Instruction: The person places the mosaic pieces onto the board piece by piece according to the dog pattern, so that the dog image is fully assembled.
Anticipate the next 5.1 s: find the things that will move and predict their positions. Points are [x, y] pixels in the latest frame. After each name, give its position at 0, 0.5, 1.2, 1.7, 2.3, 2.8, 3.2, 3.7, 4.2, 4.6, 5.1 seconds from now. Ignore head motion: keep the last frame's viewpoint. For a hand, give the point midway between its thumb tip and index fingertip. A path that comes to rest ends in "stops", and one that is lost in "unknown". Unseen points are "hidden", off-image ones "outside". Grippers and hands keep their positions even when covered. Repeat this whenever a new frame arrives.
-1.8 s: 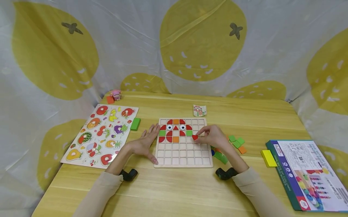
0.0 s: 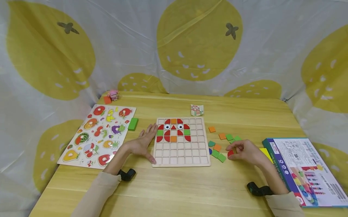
red quarter-circle tile: [230, 153] [228, 150] [223, 151] [209, 144] [185, 142] [180, 134] [180, 138] stops
right hand: [226, 155] [226, 152] [220, 153] [205, 147] [180, 140] [176, 138] [175, 139] [177, 136] [215, 135] [218, 139] [215, 137]

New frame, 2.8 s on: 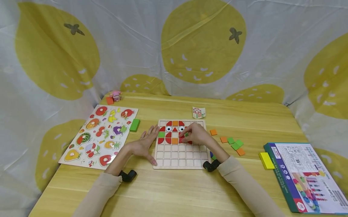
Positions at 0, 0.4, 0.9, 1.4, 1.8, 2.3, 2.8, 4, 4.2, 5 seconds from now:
green square tile: [231, 140] [231, 140] [231, 140] [231, 140] [231, 140] [230, 140] [230, 139] [179, 148] [176, 147] [175, 148]
right hand: [177, 140] [176, 141] [178, 138] [217, 138] [219, 141] [216, 139] [221, 140] [179, 150] [174, 149] [174, 148]

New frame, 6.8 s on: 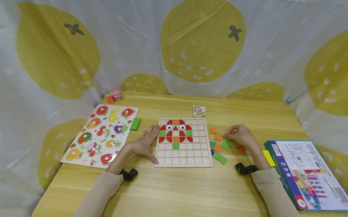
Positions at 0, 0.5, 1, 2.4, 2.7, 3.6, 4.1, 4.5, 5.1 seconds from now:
green square tile: [226, 139] [226, 135] [221, 132] [175, 152] stops
green square tile: [226, 146] [226, 146] [226, 146] [226, 146] [226, 146] [226, 146] [225, 145] [224, 145] [201, 148]
right hand: [222, 136] [225, 136] [220, 133] [173, 154] [172, 154] [222, 144] [222, 148] [220, 147] [197, 151]

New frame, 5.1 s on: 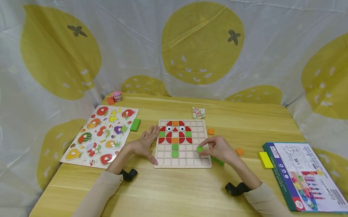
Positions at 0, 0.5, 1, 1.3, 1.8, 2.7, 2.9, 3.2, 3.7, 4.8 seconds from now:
green square tile: [200, 149] [175, 161] stops
orange square tile: [216, 140] [216, 140] [216, 140] [215, 139] [215, 139] [184, 147] stops
right hand: [197, 152] [170, 164] [172, 163] [189, 146] [211, 140] [183, 149] [180, 149] [179, 149] [179, 148] [206, 133]

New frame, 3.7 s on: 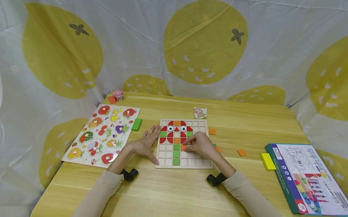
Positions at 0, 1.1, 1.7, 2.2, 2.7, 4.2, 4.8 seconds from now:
orange square tile: [213, 131] [211, 131] [192, 147] stops
orange square tile: [219, 149] [219, 149] hidden hidden [217, 149] [186, 155] [184, 154]
right hand: [180, 148] [208, 133] [189, 148] [190, 145] [214, 150] [182, 158] [179, 156]

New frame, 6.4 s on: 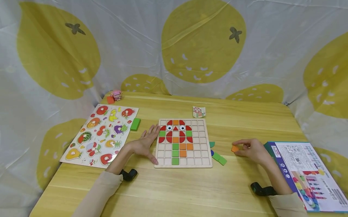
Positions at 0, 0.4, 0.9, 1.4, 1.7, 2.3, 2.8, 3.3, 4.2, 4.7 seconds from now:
orange square tile: [235, 149] [232, 147] [193, 152] stops
teal quarter-circle tile: [212, 144] [212, 144] [212, 144] [212, 144] [212, 144] [212, 144] [213, 143] [216, 139] [196, 147] [196, 147]
right hand: [232, 149] [228, 148] [192, 154] [189, 155] [188, 155] [210, 144] [209, 145] [213, 141] [192, 148] [195, 148]

